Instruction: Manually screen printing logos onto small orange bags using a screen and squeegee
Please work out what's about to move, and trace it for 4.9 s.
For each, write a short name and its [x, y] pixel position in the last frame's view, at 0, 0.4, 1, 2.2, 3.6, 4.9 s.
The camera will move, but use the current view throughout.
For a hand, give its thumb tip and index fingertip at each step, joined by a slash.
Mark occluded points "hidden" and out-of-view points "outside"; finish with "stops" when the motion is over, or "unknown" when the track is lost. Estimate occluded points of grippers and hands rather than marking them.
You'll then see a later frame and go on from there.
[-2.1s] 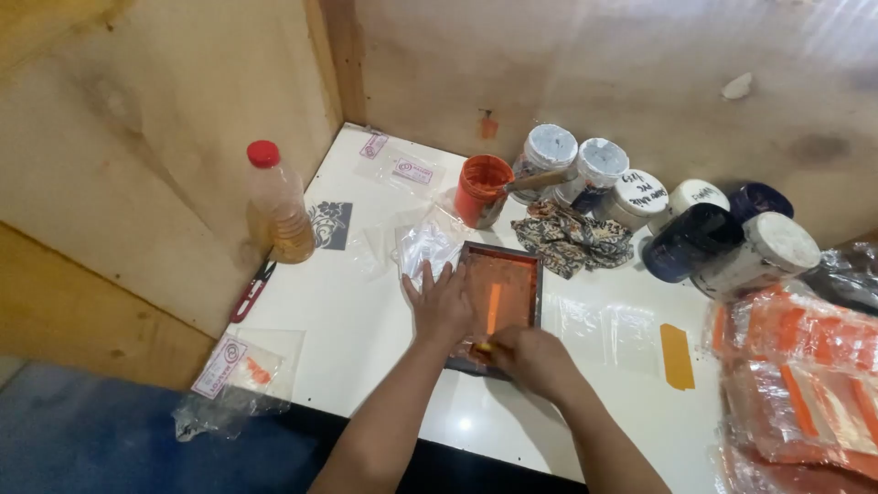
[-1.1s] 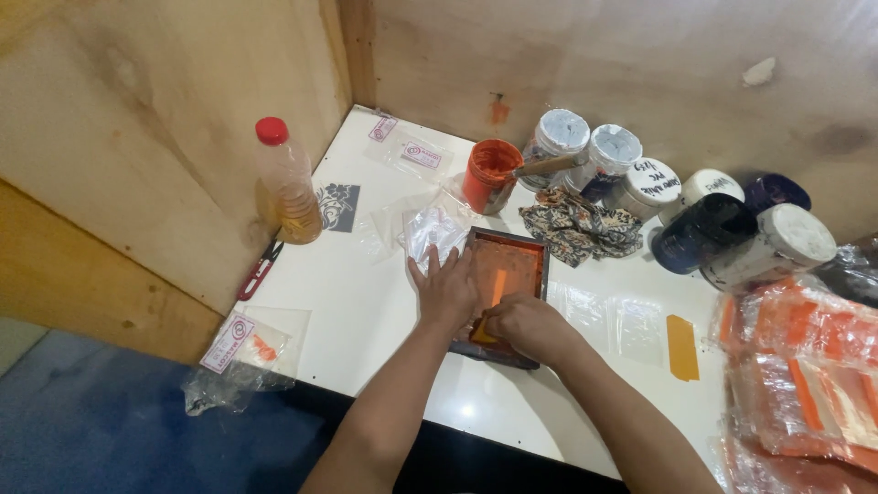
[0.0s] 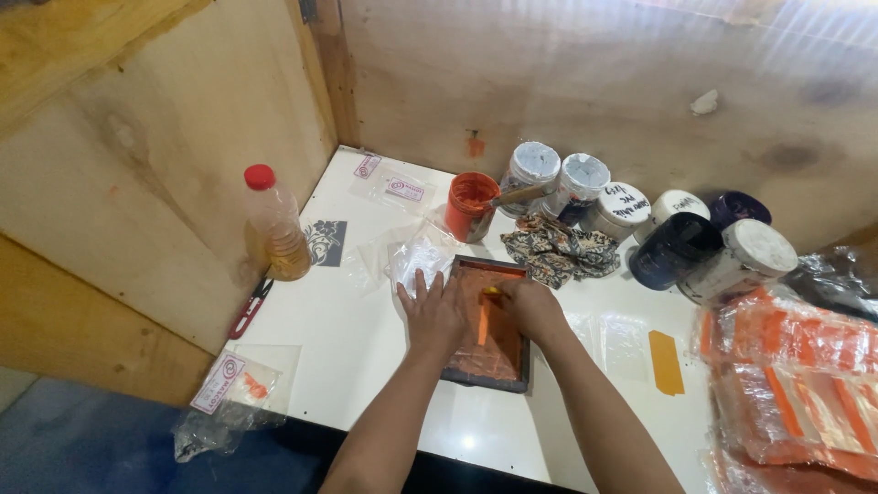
small yellow squeegee: [492, 294] [490, 337] [488, 310] [484, 353] [486, 301] [495, 278]
right hand: [500, 301]/[496, 292] [494, 353]/[494, 336] [500, 327]/[494, 316] [502, 365]/[490, 352] [492, 312]/[490, 307] [500, 285]/[497, 285]

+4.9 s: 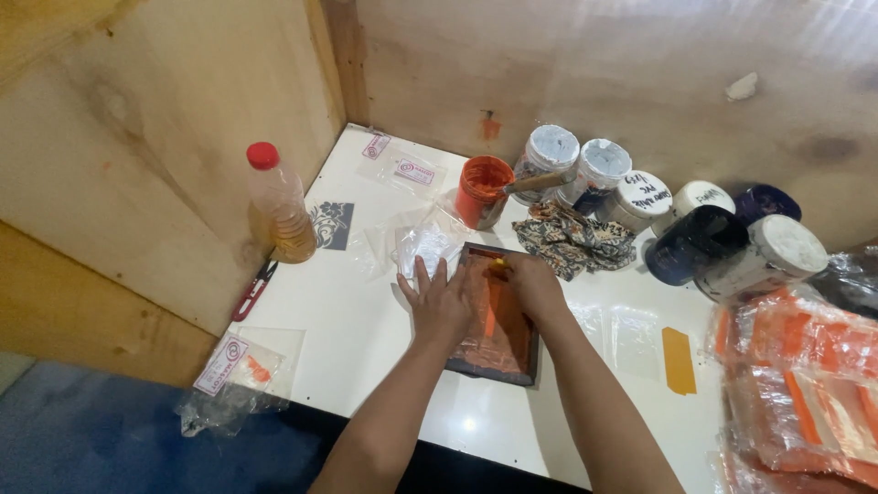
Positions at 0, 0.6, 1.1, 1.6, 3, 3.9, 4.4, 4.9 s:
small yellow squeegee: [499, 263] [473, 347] [487, 258] [473, 338] [476, 351] [515, 332] [507, 368] [507, 368]
left hand: [460, 289]/[462, 269] [459, 289]/[461, 267] [456, 288]/[457, 265] [459, 285]/[456, 262] [459, 290]/[461, 266] [457, 292]/[461, 268] [445, 279]/[439, 253] [464, 301]/[451, 280]
right hand: [505, 271]/[501, 271] [497, 353]/[486, 351] [490, 266]/[490, 266] [491, 348]/[480, 345] [479, 354]/[466, 349] [516, 329]/[506, 319] [532, 353]/[526, 334] [537, 348]/[537, 326]

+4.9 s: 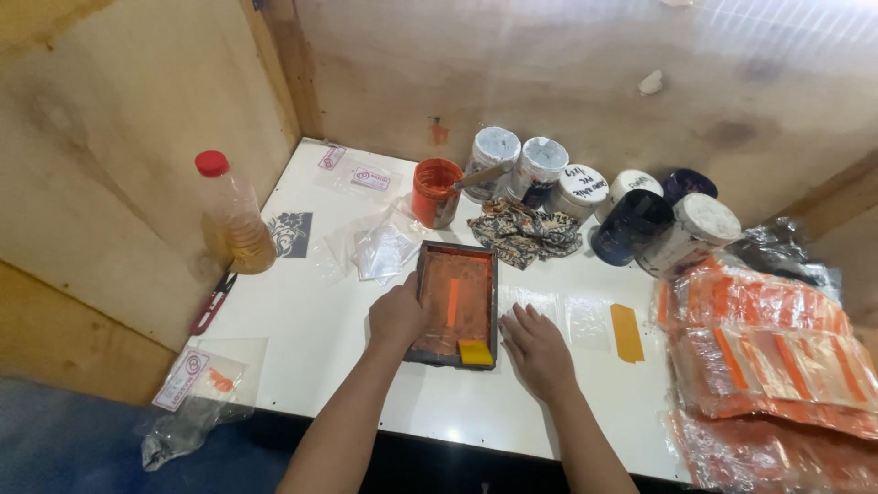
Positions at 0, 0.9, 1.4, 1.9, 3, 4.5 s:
dark wooden printing screen with orange mesh: [454, 303] [451, 302] [446, 298] [580, 337] [502, 313] [499, 307]
left hand: [431, 297]/[417, 279] [415, 297]/[409, 279] [410, 295]/[404, 277] [534, 358]/[539, 338] [472, 365]/[469, 330] [456, 361]/[474, 333]
right hand: [504, 336]/[502, 316] [503, 339]/[502, 322] [504, 336]/[502, 313] [620, 389]/[605, 395] [546, 345]/[549, 329] [547, 347]/[551, 340]

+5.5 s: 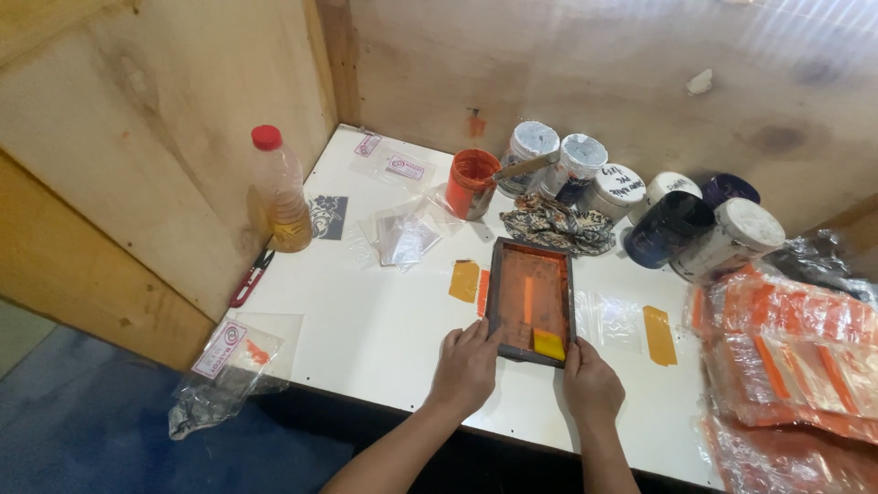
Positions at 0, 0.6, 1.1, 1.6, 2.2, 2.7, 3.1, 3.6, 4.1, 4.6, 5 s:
small yellow squeegee: [549, 344] [549, 344] [549, 344] [542, 343] [545, 325] [541, 277] [530, 315] [540, 334] [553, 332] [553, 294] [523, 306]
left hand: [485, 353]/[502, 326] [491, 351]/[499, 327] [489, 333]/[485, 308] [500, 305]/[503, 269] [504, 307]/[505, 273] [506, 301]/[505, 273] [503, 302]/[503, 272] [500, 301]/[504, 273] [501, 299]/[505, 272] stops
right hand: [576, 347]/[579, 339] [574, 347]/[576, 339] [557, 354]/[570, 334] [545, 359]/[543, 348] [558, 324]/[549, 312] [550, 278]/[547, 269] [543, 327]/[535, 314] [556, 338]/[550, 339] [567, 330]/[564, 337] [562, 297]/[557, 288] [528, 322]/[528, 309]

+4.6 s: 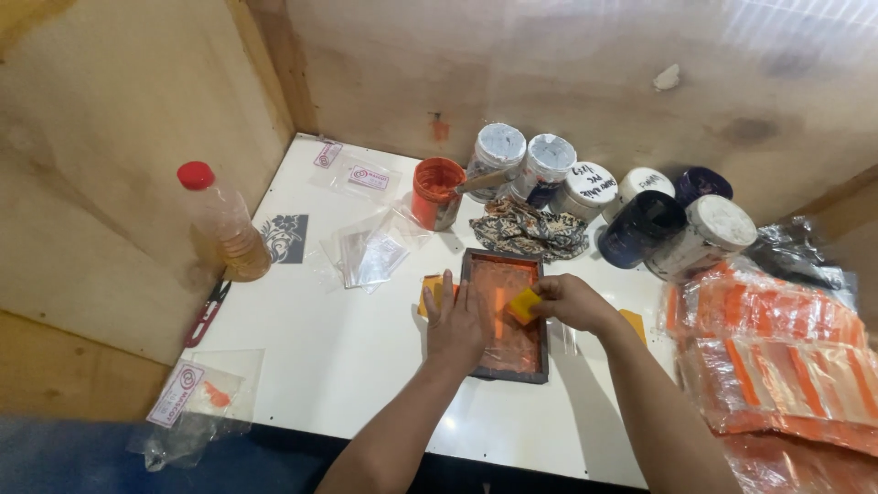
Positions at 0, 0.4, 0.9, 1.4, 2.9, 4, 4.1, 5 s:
small yellow squeegee: [524, 306] [496, 317] [501, 285] [503, 311] [505, 286] [516, 326] [515, 342] [492, 327]
right hand: [533, 310]/[528, 300] [502, 334]/[501, 321] [510, 293]/[505, 286] [513, 323]/[513, 308] [509, 302]/[507, 286] [527, 335]/[523, 336] [528, 353]/[523, 359] [507, 340]/[495, 330]

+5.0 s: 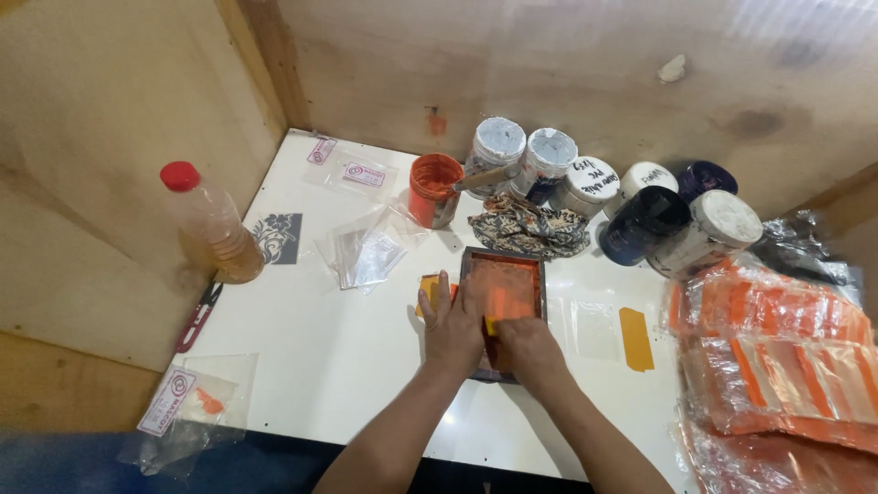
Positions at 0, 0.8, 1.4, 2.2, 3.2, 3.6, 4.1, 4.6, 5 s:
small yellow squeegee: [492, 327] [493, 335] [511, 352] [502, 291] [514, 271] [500, 351] [499, 275] [493, 348] [502, 369]
left hand: [467, 318]/[467, 281] [465, 319]/[468, 278] [458, 322]/[468, 281] [461, 320]/[466, 280] [459, 321]/[466, 279] [457, 323]/[465, 279] [457, 323]/[464, 279] [462, 325]/[465, 278] [415, 307]/[409, 281]
right hand: [508, 339]/[496, 329] [501, 349]/[490, 340] [523, 357]/[519, 360] [512, 302]/[512, 295] [515, 274]/[517, 273] [506, 357]/[503, 355] [499, 278]/[499, 277] [502, 353]/[498, 354] [535, 353]/[540, 334]

